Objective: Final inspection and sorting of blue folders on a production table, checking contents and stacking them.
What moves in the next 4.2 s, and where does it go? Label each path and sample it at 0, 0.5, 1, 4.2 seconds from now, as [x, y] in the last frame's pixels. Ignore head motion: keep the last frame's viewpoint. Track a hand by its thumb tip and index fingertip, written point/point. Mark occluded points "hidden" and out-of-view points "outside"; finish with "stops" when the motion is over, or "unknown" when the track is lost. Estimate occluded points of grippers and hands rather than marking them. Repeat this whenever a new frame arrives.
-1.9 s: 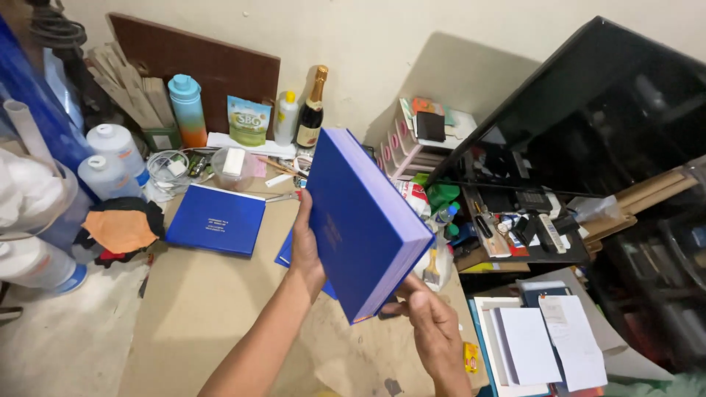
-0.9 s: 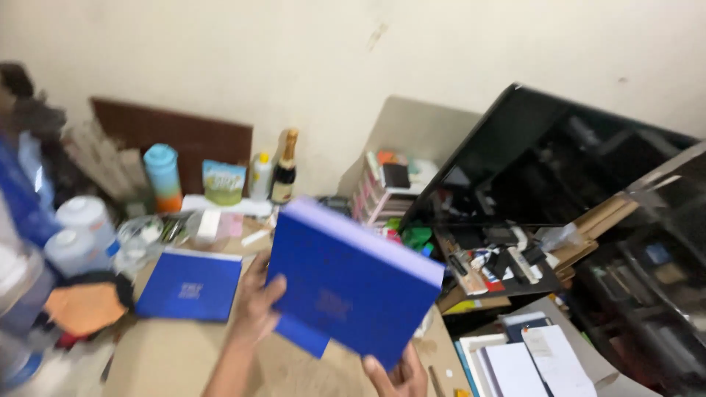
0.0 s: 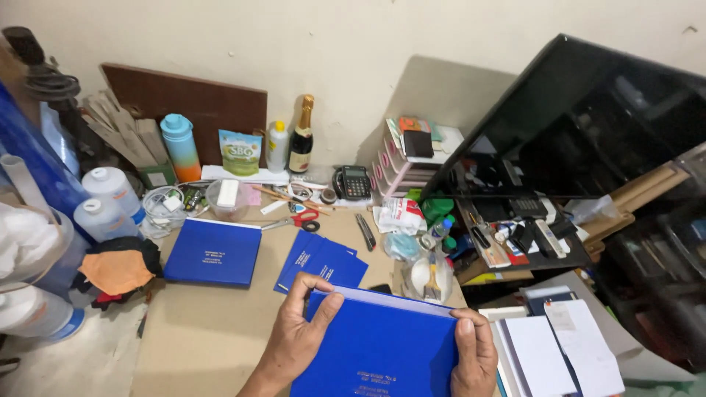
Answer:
thick blue hardbound book: [381, 351] [357, 339] [371, 324] [314, 361]
left hand: [335, 294]/[333, 294] [320, 266]/[321, 272] [333, 330]/[312, 273] outside/[267, 386]
right hand: [467, 322]/[451, 317] [407, 297]/[412, 276] [398, 296]/[396, 305] [332, 357]/[336, 344]

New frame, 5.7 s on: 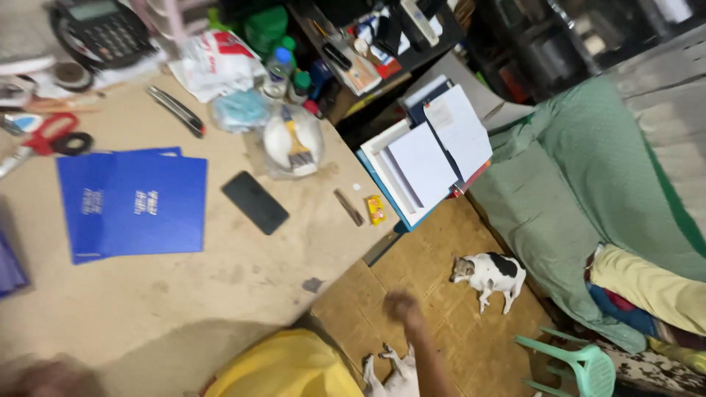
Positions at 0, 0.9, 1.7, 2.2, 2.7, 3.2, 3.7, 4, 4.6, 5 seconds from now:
blue hard cover with wide spine: [152, 204] [152, 204] [152, 204] [151, 193] [156, 218] [122, 258] [167, 289] [186, 289] stops
blue hard cover with narrow spine: [86, 204] [86, 204] [86, 204] [86, 204] [86, 204] [86, 204] [86, 204] [118, 195] [103, 200] [87, 190]
white-faced block of pink pages: [422, 163] [411, 166] [428, 207] [385, 232] [328, 265] [300, 271] [311, 271] [326, 275] [334, 277] [271, 300]
left hand: [48, 370]/[54, 352] [405, 199]/[385, 195] [424, 217]/[418, 215] [223, 214]/[169, 201] [102, 219]/[99, 195] [15, 288]/[3, 261] [145, 324]/[148, 275] [177, 223]/[127, 198] [162, 222]/[162, 176] [51, 219]/[40, 184]
right hand: [395, 298]/[388, 292] [442, 187]/[445, 182] [438, 205]/[420, 207] unknown

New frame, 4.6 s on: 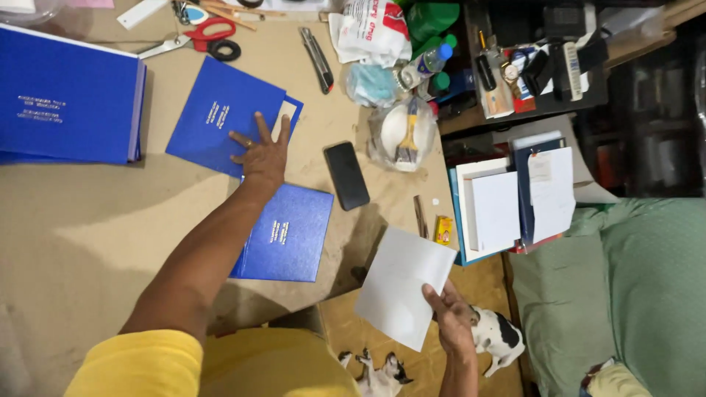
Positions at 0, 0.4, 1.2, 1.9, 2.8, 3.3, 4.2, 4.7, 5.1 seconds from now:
blue hard cover with narrow spine: [232, 119] [231, 107] [86, 211] [176, 263] [131, 264] [131, 264] [131, 264] [154, 259] [146, 261]
white-faced block of pink pages: [405, 287] [329, 277] [297, 231] [404, 244] [275, 221] [266, 233] [285, 229] [277, 230] [269, 232]
left hand: [265, 161]/[285, 120] [192, 119]/[198, 84] [40, 274]/[19, 224] [133, 292]/[147, 244] [259, 255]/[248, 238] [211, 246]/[208, 254] [217, 237]/[209, 229] [134, 253]/[109, 254] [121, 253]/[101, 255]
right hand: [425, 288]/[424, 268] [320, 268]/[306, 260] [314, 245]/[317, 249] [411, 260]/[426, 251] [303, 251]/[310, 238] [287, 272]/[290, 256] [309, 236]/[316, 228] [296, 241]/[312, 220] [289, 240]/[296, 218]

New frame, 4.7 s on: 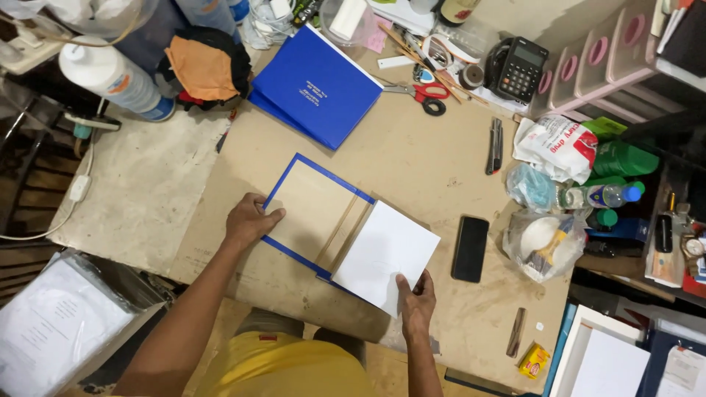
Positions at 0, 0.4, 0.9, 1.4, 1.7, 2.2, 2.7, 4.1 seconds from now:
blue hard cover with narrow spine: [322, 221] [319, 219] [367, 238] [389, 251] [389, 259] [433, 280] [534, 321] hidden
white-faced block of pink pages: [386, 257] [382, 254] [409, 248] [421, 249] [430, 249] [451, 250] [521, 204] [572, 166]
left hand: [283, 210]/[263, 200] [278, 205]/[260, 198] [363, 308]/[362, 291] [367, 243]/[352, 221] [359, 244]/[362, 246] [373, 219]/[389, 210] [409, 143]/[415, 127] [444, 103]/[485, 110]
right hand: [399, 275]/[417, 266] [397, 271]/[408, 256] [410, 267]/[399, 267] [406, 275]/[402, 270] [402, 277]/[410, 268] [417, 313]/[421, 296] [490, 327]/[496, 289] [467, 307]/[445, 303]

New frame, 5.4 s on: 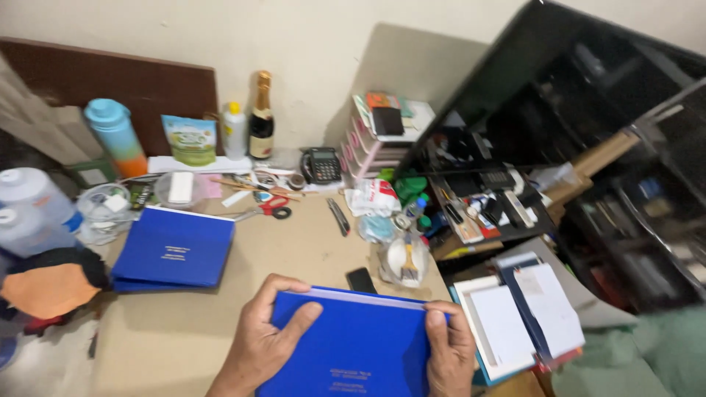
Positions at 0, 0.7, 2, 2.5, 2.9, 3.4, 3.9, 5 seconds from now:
blue hard cover with wide spine: [282, 383] [282, 383] [282, 383] [282, 383] [282, 383] [282, 383] [282, 383] [298, 332]
blue hard cover with narrow spine: [351, 347] [343, 372] [344, 348] [316, 336] [315, 325] [322, 315] [239, 276] [176, 242]
white-faced block of pink pages: [364, 299] [356, 330] [354, 312] [339, 357] [326, 394] hidden hidden hidden
left hand: [311, 302]/[306, 294] [303, 329]/[299, 321] [283, 327]/[285, 319] [282, 334]/[296, 319] [290, 318]/[295, 319] [300, 315]/[300, 300] [217, 314]/[218, 302] outside/[268, 360]
right hand: [437, 314]/[428, 309] [427, 350]/[417, 338] [345, 361]/[353, 341] [377, 313]/[346, 314] [372, 298]/[348, 311] [354, 308]/[346, 302] [343, 315]/[339, 311] [319, 362]/[323, 358]

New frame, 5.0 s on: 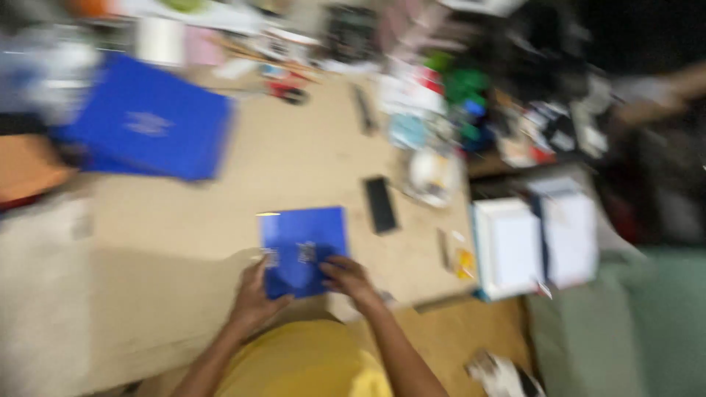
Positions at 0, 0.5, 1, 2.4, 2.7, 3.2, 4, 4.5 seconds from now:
blue hard cover with wide spine: [303, 251] [316, 253] [279, 246] [290, 276] [290, 269] [307, 273] [291, 272] [291, 272]
thick white-faced block of pages: [515, 248] [515, 248] [515, 248] [543, 249] [550, 245] [567, 254] [423, 275] [382, 285]
left hand: [292, 294]/[271, 253] [305, 312]/[292, 262] [247, 274]/[246, 277] [285, 319]/[283, 328] [285, 309]/[284, 319] [307, 311]/[304, 323] [393, 316]/[375, 288] [363, 316]/[340, 281]
right hand: [323, 265]/[327, 259] [341, 264]/[350, 270] [383, 299]/[377, 296] [534, 265]/[523, 278] [537, 256]/[519, 265] [545, 269]/[538, 265] [395, 306]/[391, 298] [393, 273]/[388, 260]

